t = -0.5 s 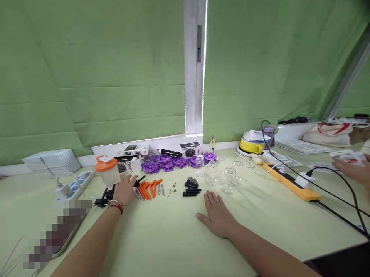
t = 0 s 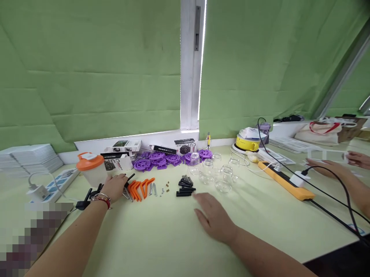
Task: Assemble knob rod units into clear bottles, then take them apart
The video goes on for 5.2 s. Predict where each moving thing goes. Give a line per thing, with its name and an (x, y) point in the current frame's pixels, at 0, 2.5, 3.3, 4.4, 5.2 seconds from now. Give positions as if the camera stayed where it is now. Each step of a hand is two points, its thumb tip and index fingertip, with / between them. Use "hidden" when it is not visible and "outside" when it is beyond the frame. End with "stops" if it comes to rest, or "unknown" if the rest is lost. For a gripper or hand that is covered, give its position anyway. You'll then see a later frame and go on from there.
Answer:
black knob with metal rod: (126, 185) (154, 214) (151, 208) stops
left hand: (119, 185)/(128, 181) (164, 195)/(158, 210) (161, 207)/(157, 211) stops
right hand: (200, 210)/(195, 196) (176, 194)/(177, 198) (178, 201)/(180, 198) stops

